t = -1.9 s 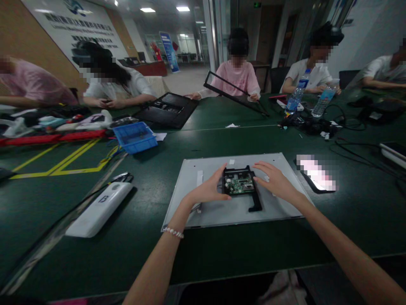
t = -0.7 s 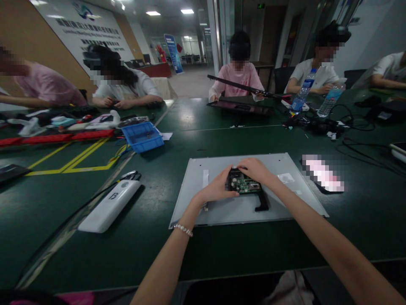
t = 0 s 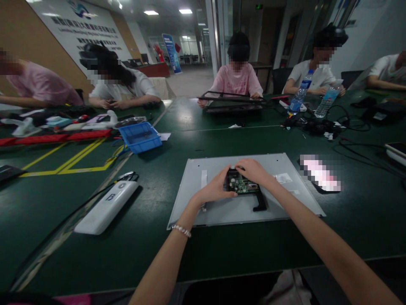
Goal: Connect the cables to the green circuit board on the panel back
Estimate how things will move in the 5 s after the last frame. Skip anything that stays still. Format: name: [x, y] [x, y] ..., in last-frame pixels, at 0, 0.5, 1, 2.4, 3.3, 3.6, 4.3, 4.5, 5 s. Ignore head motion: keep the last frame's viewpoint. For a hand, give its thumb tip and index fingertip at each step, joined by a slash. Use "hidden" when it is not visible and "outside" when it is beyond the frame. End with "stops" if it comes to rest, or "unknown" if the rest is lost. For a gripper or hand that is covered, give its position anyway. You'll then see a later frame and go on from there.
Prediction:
small white tape piece: hidden [273, 176] [276, 174] [263, 178] [263, 183] stops
left hand: [235, 195]/[232, 166] [235, 194]/[231, 162] [244, 190]/[245, 168] unknown
right hand: [236, 168]/[236, 170] [273, 170]/[268, 166] [281, 177]/[276, 173] [268, 179]/[264, 177] [266, 183]/[263, 182] [265, 184]/[262, 182] [272, 175]/[268, 170] [270, 178]/[264, 172] [269, 177]/[262, 176]

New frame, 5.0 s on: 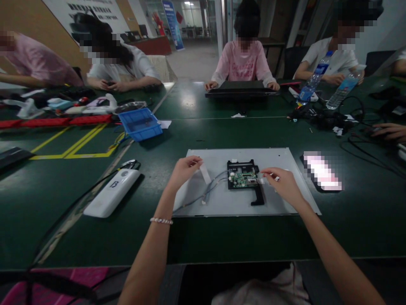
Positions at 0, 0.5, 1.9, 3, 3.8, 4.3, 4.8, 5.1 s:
long white tape strip: [205, 174] [210, 186] [211, 186] [210, 183] [210, 181] [199, 174] stops
small white tape piece: [261, 180] [261, 180] [261, 180] [261, 180] [260, 179] [274, 174] [273, 173] [275, 189]
left hand: [202, 164]/[203, 164] [208, 175]/[210, 173] [209, 195]/[213, 181] [210, 191]/[211, 177] [210, 198]/[215, 197] [201, 189]/[204, 190] [234, 162]/[233, 163] [233, 159]/[233, 161]
right hand: [267, 176]/[261, 174] [253, 184]/[243, 174] [209, 236]/[212, 204] [270, 179]/[264, 175] [263, 185]/[259, 178] [276, 174]/[274, 172] [275, 174]/[271, 170] [273, 174]/[269, 171]

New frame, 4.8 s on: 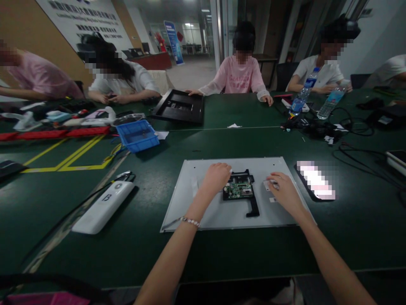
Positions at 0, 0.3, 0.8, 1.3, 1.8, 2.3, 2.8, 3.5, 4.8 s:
small white tape piece: [268, 183] [271, 199] hidden hidden hidden hidden hidden hidden hidden
left hand: [229, 173]/[229, 173] [229, 169]/[229, 171] [233, 172]/[232, 163] [225, 202]/[227, 169] [224, 203]/[225, 170] [223, 204]/[225, 171] [223, 204]/[224, 171] [224, 203]/[225, 171] [191, 179]/[194, 172]
right hand: [270, 184]/[267, 180] [268, 184]/[265, 181] [263, 187]/[260, 177] [250, 202]/[243, 190] [252, 189]/[245, 181] [235, 169]/[234, 169] [233, 172]/[231, 173] [232, 175]/[230, 176] [245, 191]/[238, 189]

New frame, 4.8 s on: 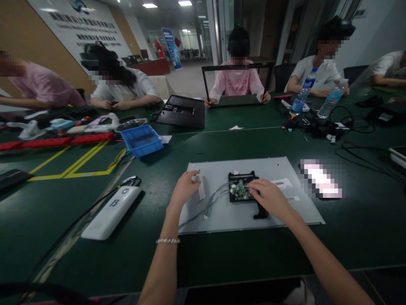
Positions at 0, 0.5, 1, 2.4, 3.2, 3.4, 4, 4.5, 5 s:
long white tape strip: [201, 189] [208, 187] [212, 197] [217, 203] [218, 207] [216, 204] [217, 201] stops
small white tape piece: hidden hidden hidden hidden hidden hidden [272, 186] [267, 186] [263, 187]
left hand: [198, 181]/[201, 174] [205, 179]/[206, 180] [211, 188]/[212, 189] [215, 207]/[216, 195] [217, 208]/[217, 196] [214, 206]/[213, 194] [255, 194]/[260, 189] stops
right hand: [253, 191]/[246, 189] [253, 192]/[245, 188] [223, 226]/[216, 206] [216, 256]/[217, 216] [224, 242]/[218, 227] [260, 205]/[252, 198] [276, 186]/[270, 184] [271, 184]/[271, 184] [266, 186]/[266, 187]

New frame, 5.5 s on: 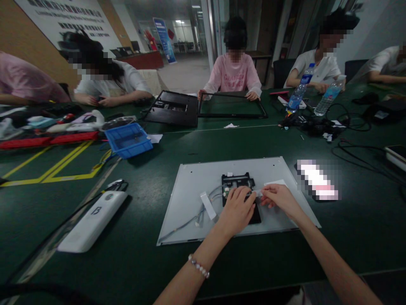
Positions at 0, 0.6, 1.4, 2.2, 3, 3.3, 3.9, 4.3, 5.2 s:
long white tape strip: [208, 206] [208, 206] [208, 206] [208, 206] [208, 206] [208, 206] [208, 206] [209, 207] [207, 188]
small white tape piece: [258, 194] [255, 193] [257, 193] [258, 195] [259, 195] [259, 194] [260, 191] [259, 190] [271, 183]
left hand: [253, 205]/[258, 196] [252, 205]/[257, 196] [256, 206]/[259, 200] [254, 204]/[258, 197] [230, 177]/[229, 180] [230, 171]/[230, 174] [217, 178]/[215, 171] [206, 200]/[209, 194] [211, 185]/[212, 174]
right hand: [261, 192]/[261, 193] [261, 196]/[256, 195] [262, 197]/[257, 197] [263, 195]/[260, 194] [267, 192]/[263, 191] [262, 196]/[257, 189] [260, 198]/[256, 189] [266, 193]/[263, 191] [275, 187]/[271, 179]

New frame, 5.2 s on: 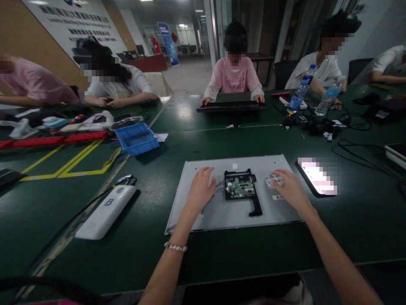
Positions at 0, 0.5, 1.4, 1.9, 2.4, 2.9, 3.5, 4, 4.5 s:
long white tape strip: [211, 181] [207, 182] [202, 183] [202, 183] [199, 185] [195, 187] stops
small white tape piece: [235, 166] [235, 166] [235, 166] [235, 166] [235, 166] [235, 166] [233, 166] [231, 171] [246, 149]
left hand: [214, 179]/[215, 169] [209, 186]/[206, 172] [204, 185]/[205, 174] [201, 185]/[206, 174] [200, 184]/[203, 171] [236, 197]/[235, 178] stops
right hand: [275, 181]/[271, 174] [276, 182]/[272, 177] [276, 182]/[273, 177] [276, 182]/[272, 177] [277, 180]/[273, 174] [252, 171]/[247, 166] [234, 167]/[233, 169] [233, 173]/[229, 173] [251, 153]/[245, 150]

